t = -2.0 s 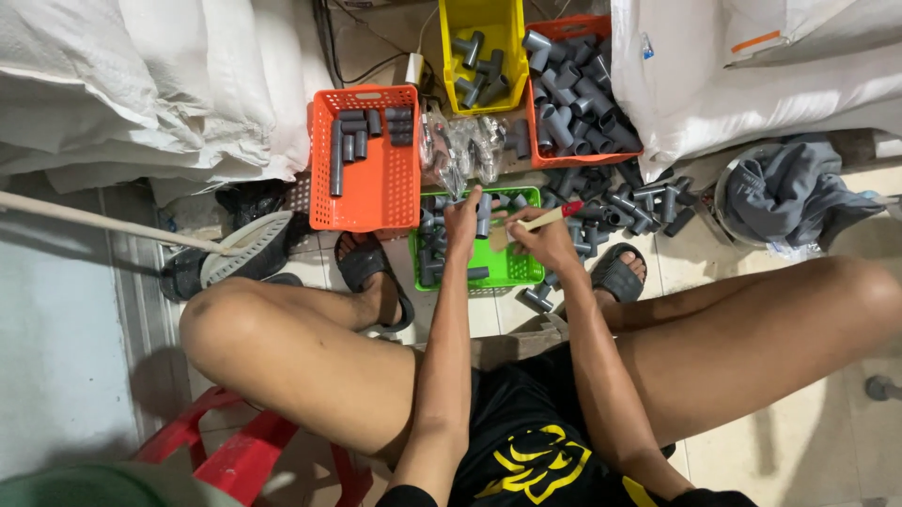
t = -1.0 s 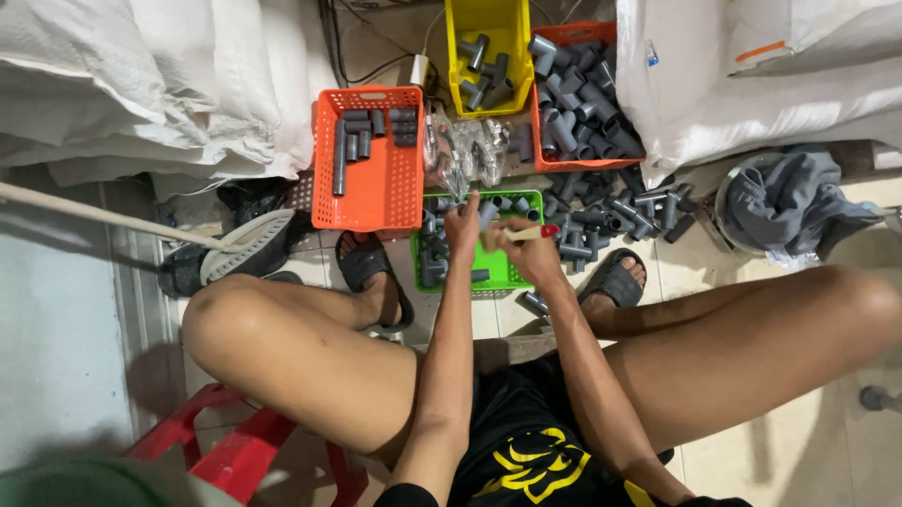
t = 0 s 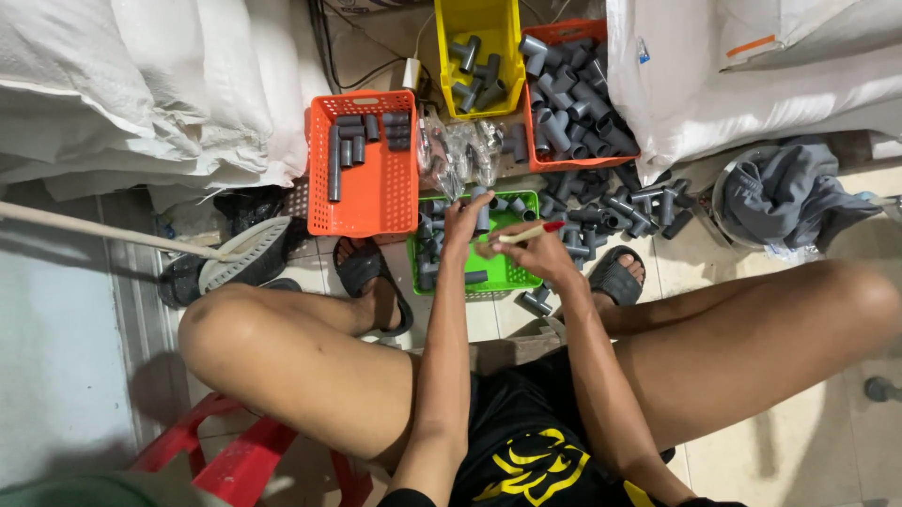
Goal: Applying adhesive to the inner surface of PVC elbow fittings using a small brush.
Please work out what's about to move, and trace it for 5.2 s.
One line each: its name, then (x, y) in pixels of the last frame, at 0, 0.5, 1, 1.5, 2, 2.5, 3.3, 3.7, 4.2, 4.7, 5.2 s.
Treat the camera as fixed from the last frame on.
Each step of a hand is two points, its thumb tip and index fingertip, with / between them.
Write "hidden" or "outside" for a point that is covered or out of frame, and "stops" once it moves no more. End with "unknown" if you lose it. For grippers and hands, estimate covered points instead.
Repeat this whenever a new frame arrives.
small brush with cream handle and red tip: (520, 237) (541, 219) (548, 220) (551, 221) (547, 223) (551, 218) (543, 218) (549, 215) (561, 214) stops
gray PVC tee fitting: (481, 211) (487, 208) (495, 209) (500, 209) (502, 211) (505, 219) (489, 206) (484, 210) (498, 206) (495, 199) (490, 206)
left hand: (493, 194)/(478, 206) (489, 188)/(490, 196) (503, 176)/(497, 189) (500, 179)/(498, 185) (495, 185)/(514, 197) (499, 186)/(512, 192) (497, 192)/(489, 197) (469, 177)/(475, 192) (505, 190)/(499, 200) (502, 176)/(490, 179) (501, 179)/(495, 188)
right hand: (496, 249)/(490, 236) (514, 205)/(512, 196) (526, 203)/(519, 199) (520, 210)/(516, 210) (515, 215)/(513, 213) (526, 203)/(523, 194) (516, 213)/(512, 207) (524, 201)/(520, 194) (535, 197)/(533, 192) (530, 198)/(526, 190) (522, 202)/(521, 192)

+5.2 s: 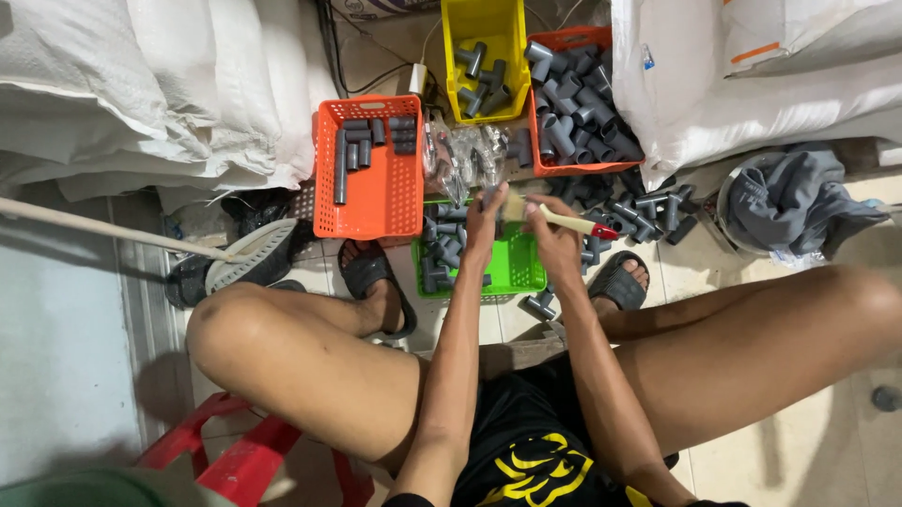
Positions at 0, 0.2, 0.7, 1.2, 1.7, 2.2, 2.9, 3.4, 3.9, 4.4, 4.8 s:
small brush with cream handle and red tip: (561, 220) (549, 222) (557, 218) (549, 223) (548, 221) (538, 228) (548, 226) (547, 226) (552, 226) (559, 221) (544, 228)
left hand: (507, 183)/(500, 191) (499, 184)/(503, 201) (497, 185)/(503, 188) (461, 191)/(474, 199) (478, 192)/(485, 207) (490, 185)/(491, 193) (513, 195)/(492, 201) (501, 192)/(502, 205) (496, 191)/(495, 206) (496, 191)/(485, 213) (497, 193)/(487, 206)
right hand: (527, 205)/(526, 195) (516, 216)/(513, 210) (526, 212)/(525, 206) (520, 217)/(518, 211) (520, 206)/(517, 199) (509, 211)/(504, 202) (523, 212)/(526, 200) (516, 209)/(517, 197) (519, 210)/(520, 198) (528, 207)/(527, 199) (506, 222)/(504, 212)

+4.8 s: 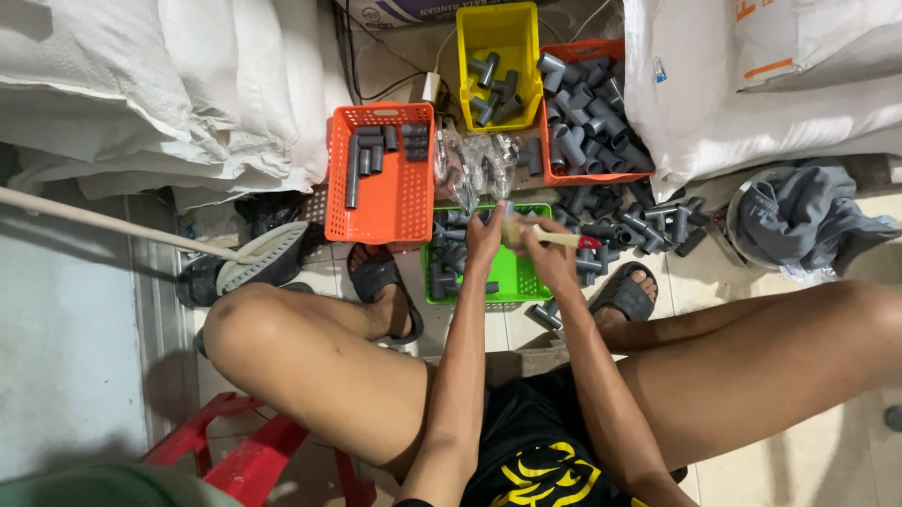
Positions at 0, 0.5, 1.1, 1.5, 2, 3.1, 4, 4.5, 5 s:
small brush with cream handle and red tip: (551, 237) (547, 238) (558, 231) (547, 239) (533, 246) (549, 245) (588, 230) (554, 235) (591, 232)
gray PVC tee fitting: (502, 218) (503, 225) (500, 207) (493, 207) (493, 214) (494, 204) (521, 213) (490, 214) (524, 200)
left hand: (505, 201)/(495, 214) (497, 203)/(503, 216) (504, 194)/(503, 191) (502, 192)/(498, 190) (490, 196)/(490, 204) (511, 187)/(511, 189) (539, 189)/(544, 193) (458, 193)/(492, 202) (531, 187)/(517, 182)
right hand: (514, 230)/(512, 220) (505, 243)/(504, 231) (534, 213)/(532, 207) (521, 230)/(518, 224) (496, 248)/(495, 236) (516, 227)/(520, 214) (555, 209)/(562, 193) (511, 244)/(514, 230) (553, 212)/(561, 200)

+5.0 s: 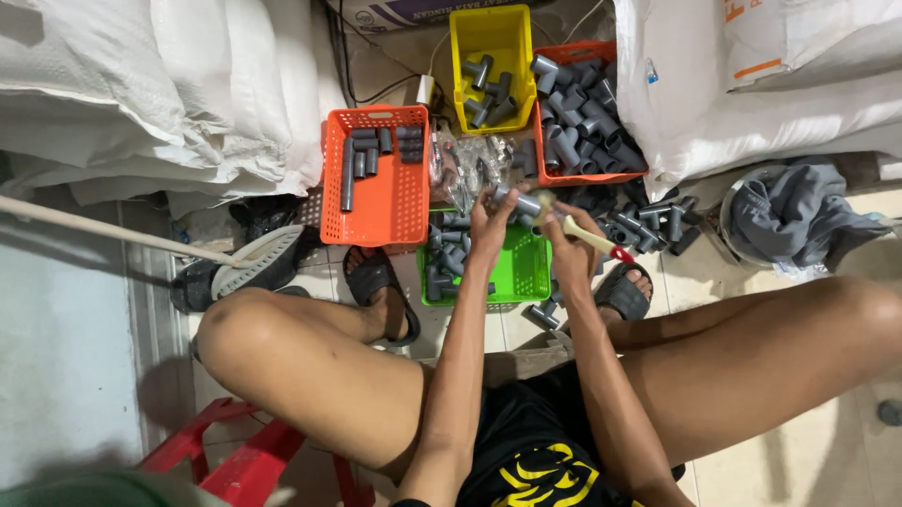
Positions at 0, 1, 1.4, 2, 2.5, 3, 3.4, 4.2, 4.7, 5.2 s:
small brush with cream handle and red tip: (584, 234) (572, 239) (558, 237) (546, 237) (555, 234) (548, 238) (561, 237) (542, 238) (540, 231) (530, 235)
gray PVC tee fitting: (517, 203) (523, 214) (491, 212) (479, 220) (492, 215) (484, 210) (505, 214) (489, 225) (486, 217) (482, 225)
left hand: (524, 190)/(510, 185) (533, 205)/(514, 202) (502, 195)/(500, 202) (466, 205)/(470, 203) (486, 193)/(493, 197) (494, 196)/(488, 196) (504, 212)/(493, 191) (496, 214)/(482, 225) (489, 209)/(478, 208) (471, 213)/(470, 215)
right hand: (546, 214)/(553, 202) (555, 219)/(557, 212) (522, 225)/(526, 217) (504, 228)/(506, 218) (522, 223)/(527, 213) (510, 229)/(517, 216) (534, 216)/(541, 206) (517, 224)/(520, 218) (517, 217)/(521, 207) (497, 229)/(501, 216)

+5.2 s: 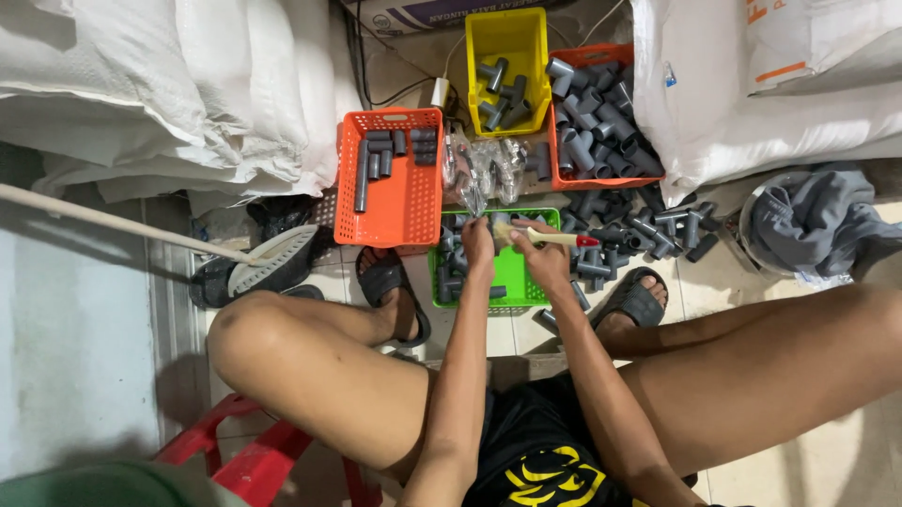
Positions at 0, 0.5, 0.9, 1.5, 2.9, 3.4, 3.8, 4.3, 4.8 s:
small brush with cream handle and red tip: (545, 238) (541, 246) (556, 242) (549, 246) (559, 246) (548, 242) (552, 238) (554, 232) (568, 232)
left hand: (485, 215)/(484, 216) (497, 200)/(496, 215) (498, 199)/(503, 215) (479, 211)/(491, 219) (515, 225)/(504, 222) (507, 219)/(498, 217) (513, 214)/(503, 216) (510, 207)/(502, 213) (511, 203)/(511, 207)
right hand: (512, 231)/(517, 218) (507, 238)/(509, 227) (515, 229)/(518, 219) (519, 232)/(523, 222) (525, 232)/(531, 223) (513, 231)/(519, 219) (516, 230)/(519, 219) (517, 232)/(518, 223) (536, 224)/(536, 216)

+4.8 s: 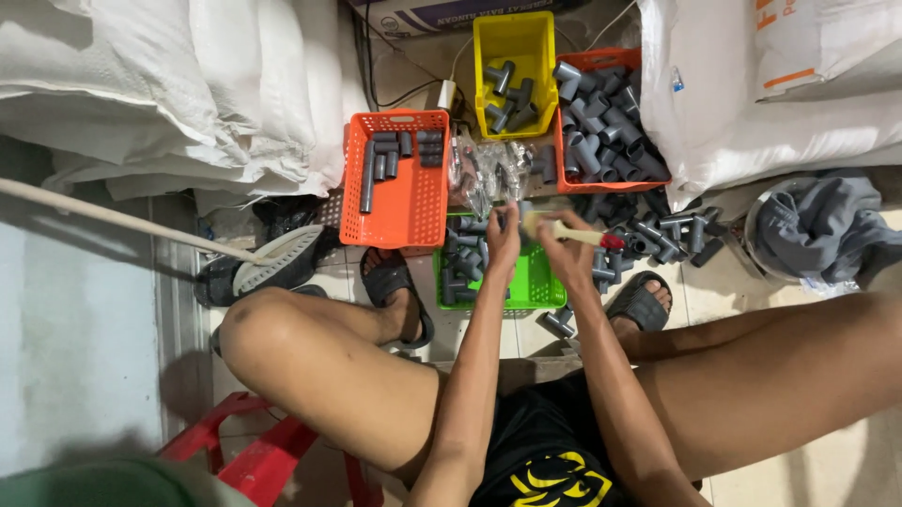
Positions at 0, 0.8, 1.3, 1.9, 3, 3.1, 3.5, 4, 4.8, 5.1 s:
small brush with cream handle and red tip: (572, 234) (557, 231) (565, 230) (556, 231) (567, 220) (581, 216) (569, 217) (561, 244) (552, 245) (564, 232)
left hand: (515, 205)/(515, 209) (513, 201)/(509, 197) (528, 206)/(521, 214) (520, 196)/(511, 200) (504, 192)/(514, 207) (513, 185)/(520, 200) (505, 196)/(512, 216) (519, 208)/(514, 203) (496, 197)/(513, 219) (504, 192)/(512, 189)
right hand: (541, 226)/(540, 218) (524, 243)/(524, 232) (527, 233)/(525, 224) (530, 221)/(534, 208) (527, 209)/(530, 202) (545, 197)/(550, 190) (524, 219)/(529, 210) (542, 222)/(539, 217) (520, 229)/(523, 218) (528, 223)/(531, 219)

